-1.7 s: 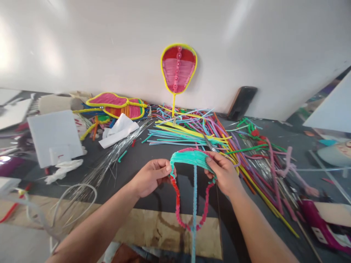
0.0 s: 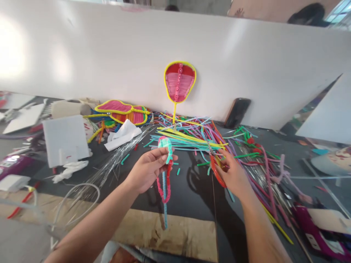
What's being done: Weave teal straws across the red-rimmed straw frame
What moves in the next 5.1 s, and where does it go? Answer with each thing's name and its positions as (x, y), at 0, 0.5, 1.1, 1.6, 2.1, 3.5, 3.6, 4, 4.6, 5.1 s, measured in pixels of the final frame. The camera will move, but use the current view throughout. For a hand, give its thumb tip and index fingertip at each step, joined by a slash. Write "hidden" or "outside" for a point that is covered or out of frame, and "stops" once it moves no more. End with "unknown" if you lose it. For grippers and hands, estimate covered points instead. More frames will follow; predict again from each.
red-rimmed straw frame with teal weave: (165, 169) (168, 165) (160, 168) (164, 172) (163, 173) (190, 173) (190, 174) (189, 175) (184, 171) (181, 181)
scissors with red and yellow handles: (214, 159) (201, 167) (194, 169) (190, 171) (190, 170) (215, 153) stops
left hand: (169, 157)/(170, 153) (167, 160)/(165, 145) (166, 162)/(163, 142) (180, 172)/(176, 169) (178, 169)/(176, 156) (169, 156)/(174, 162) (171, 158)/(173, 163) (170, 161)/(170, 164) (167, 155)/(163, 161) (171, 156)/(174, 152)
right hand: (212, 164)/(217, 150) (195, 177)/(198, 158) (200, 177)/(197, 161) (195, 177)/(193, 162) (192, 178)/(193, 164) (210, 159)/(207, 158) (209, 160)/(207, 159) (211, 156)/(203, 156) (207, 159)/(204, 162) (202, 163)/(199, 167)

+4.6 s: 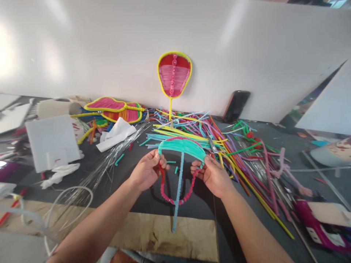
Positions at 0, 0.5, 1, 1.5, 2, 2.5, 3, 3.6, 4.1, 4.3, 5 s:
red-rimmed straw frame with teal weave: (181, 170) (178, 181) (177, 186) (178, 195) (179, 203) (179, 211) (175, 217) (170, 207) (168, 193) (167, 190) (170, 181)
left hand: (162, 155)/(158, 161) (167, 155)/(170, 151) (167, 155)/(169, 152) (174, 162)/(176, 157) (177, 171)/(181, 167) (177, 173)/(179, 177) (179, 176)/(175, 182) (171, 168)/(166, 174) (165, 159)/(163, 164) (163, 156)/(160, 161) (157, 152)/(157, 158)
right hand: (204, 156)/(202, 160) (199, 162)/(197, 166) (197, 163)/(196, 170) (198, 161)/(191, 157) (192, 168)/(183, 167) (188, 176)/(178, 172) (193, 171)/(182, 166) (191, 181)/(183, 181) (192, 178)/(188, 179) (187, 183)/(187, 184) (187, 176)/(185, 172)

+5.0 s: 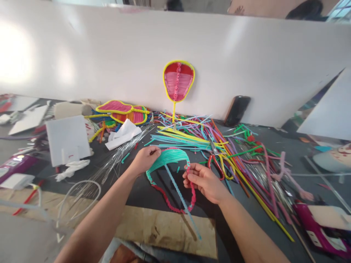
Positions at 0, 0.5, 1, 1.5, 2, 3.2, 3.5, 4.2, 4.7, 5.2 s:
red-rimmed straw frame with teal weave: (172, 178) (177, 189) (178, 187) (179, 186) (180, 186) (178, 184) (179, 184) (183, 182) (178, 188) (178, 191)
left hand: (161, 151)/(160, 157) (191, 168)/(192, 170) (186, 162)/(185, 169) (186, 162)/(187, 168) (187, 161)/(187, 169) (186, 160)/(185, 166) (187, 160)/(186, 166) (183, 156)/(184, 153) (178, 160)/(188, 162) (183, 181)/(186, 164)
right hand: (188, 173)/(187, 170) (190, 174)/(188, 176) (187, 173)/(191, 171) (192, 170)/(191, 171) (193, 170)/(191, 170) (193, 170)/(190, 168) (192, 169)/(190, 168) (195, 163)/(195, 167) (210, 157)/(206, 159) (204, 161)/(200, 161)

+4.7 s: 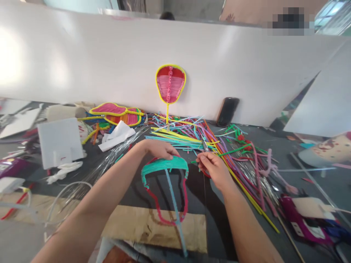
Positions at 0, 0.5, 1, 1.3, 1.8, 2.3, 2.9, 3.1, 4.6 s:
left hand: (171, 160)/(180, 162) (175, 179)/(178, 163) (177, 203)/(176, 171) (172, 227)/(176, 188) outside/(175, 219) (161, 255)/(172, 223) (155, 234)/(169, 221) (161, 228)/(171, 221) (165, 242)/(178, 211)
right hand: (200, 156)/(197, 158) (195, 160)/(192, 160) (188, 170)/(184, 163) (191, 164)/(186, 162) (193, 170)/(185, 167) (178, 216)/(176, 219) (201, 203)/(193, 199) (185, 211)/(177, 208) (183, 209)/(183, 203)

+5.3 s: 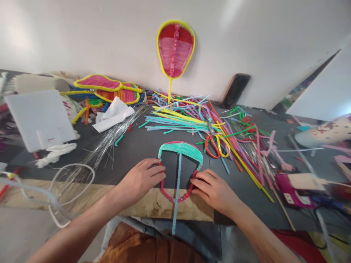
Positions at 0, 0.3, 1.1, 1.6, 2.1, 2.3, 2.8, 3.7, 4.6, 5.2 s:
left hand: (156, 176)/(166, 176) (158, 173)/(167, 173) (162, 171)/(164, 173) (163, 186)/(168, 188) (166, 189)/(166, 189) (171, 200)/(170, 194) (173, 193)/(167, 195) (171, 197)/(171, 198) stops
right hand: (193, 188)/(190, 182) (205, 178)/(195, 174) (200, 178)/(193, 180) (195, 189)/(190, 185) (190, 196)/(189, 188) (185, 203)/(184, 199) (184, 199)/(187, 203) (184, 201)/(186, 203) (188, 202)/(184, 199) (185, 200)/(185, 203)

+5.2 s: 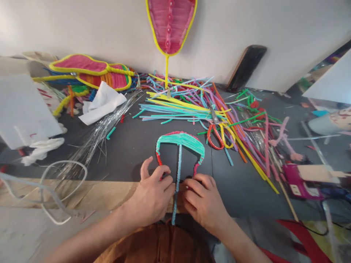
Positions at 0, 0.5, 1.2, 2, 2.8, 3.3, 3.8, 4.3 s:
red-rimmed straw frame with teal weave: (180, 162) (180, 166) (179, 163) (164, 165) (162, 170) (162, 170) (163, 170) (169, 173)
single teal straw: hidden hidden hidden hidden hidden (212, 50) (203, 130) (200, 153)
left hand: (169, 191)/(170, 194) (144, 179)/(150, 179) (143, 171)/(149, 168) (171, 153)/(168, 133) (135, 122)/(136, 112) (141, 125)/(144, 116) (146, 137)/(151, 136) (158, 152)/(161, 138)
right hand: (184, 195)/(184, 198) (216, 188)/(209, 184) (164, 214)/(170, 219) (189, 154)/(184, 153) (179, 107)/(178, 106) (203, 55)/(201, 59) (205, 131)/(200, 130) (186, 154)/(184, 157)

